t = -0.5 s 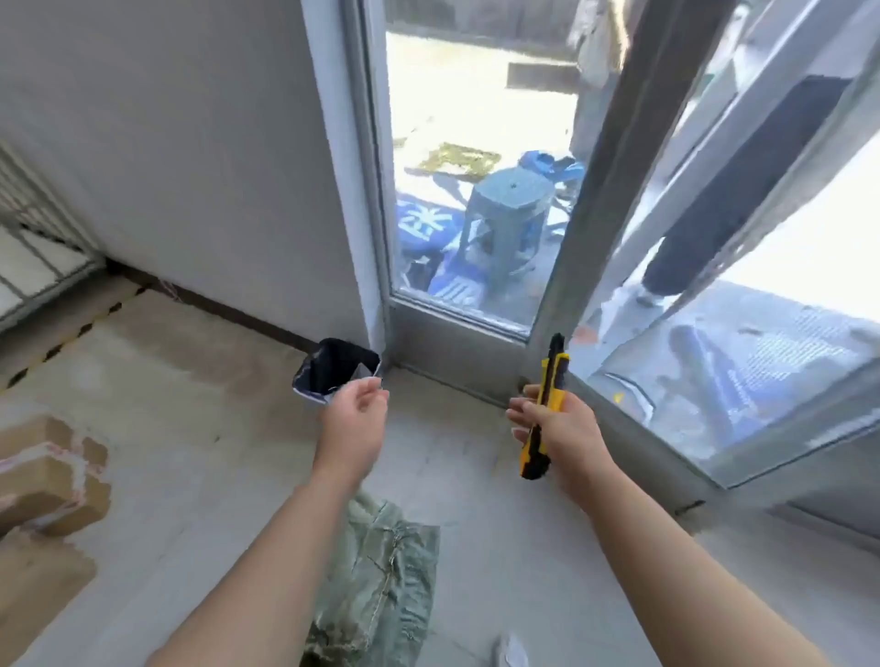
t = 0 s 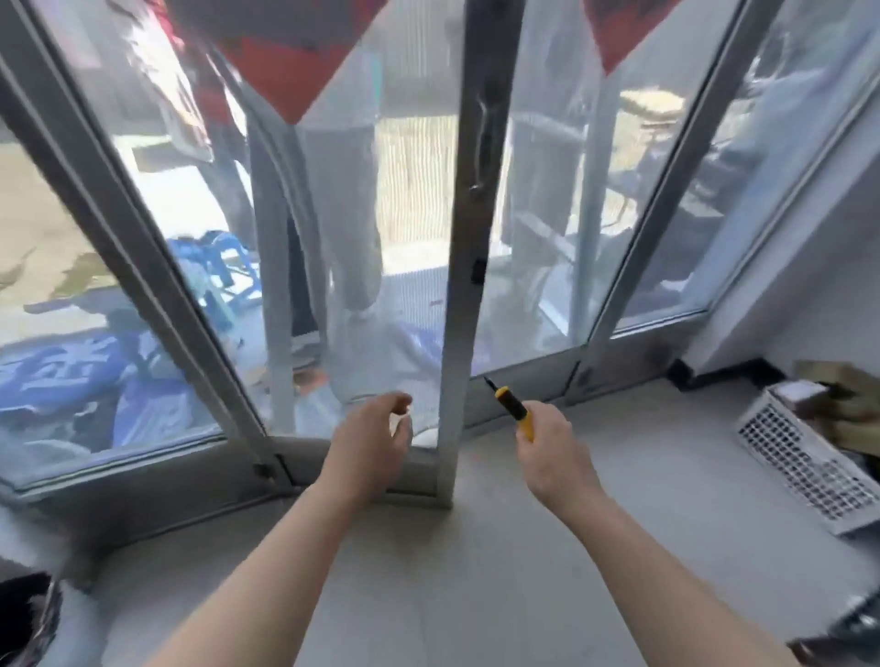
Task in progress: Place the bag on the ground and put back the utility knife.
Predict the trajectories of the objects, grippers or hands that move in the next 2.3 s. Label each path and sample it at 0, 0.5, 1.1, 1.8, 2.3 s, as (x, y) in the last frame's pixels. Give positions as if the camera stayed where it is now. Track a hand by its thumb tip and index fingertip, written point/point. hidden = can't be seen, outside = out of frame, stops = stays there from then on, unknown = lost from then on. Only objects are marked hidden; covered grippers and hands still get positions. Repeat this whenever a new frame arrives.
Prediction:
yellow and black utility knife: (520, 417) (842, 432) outside outside outside
left hand: (405, 415)/(408, 401) (695, 380)/(699, 373) outside outside outside
right hand: (526, 421)/(518, 427) (847, 440)/(840, 437) outside outside outside

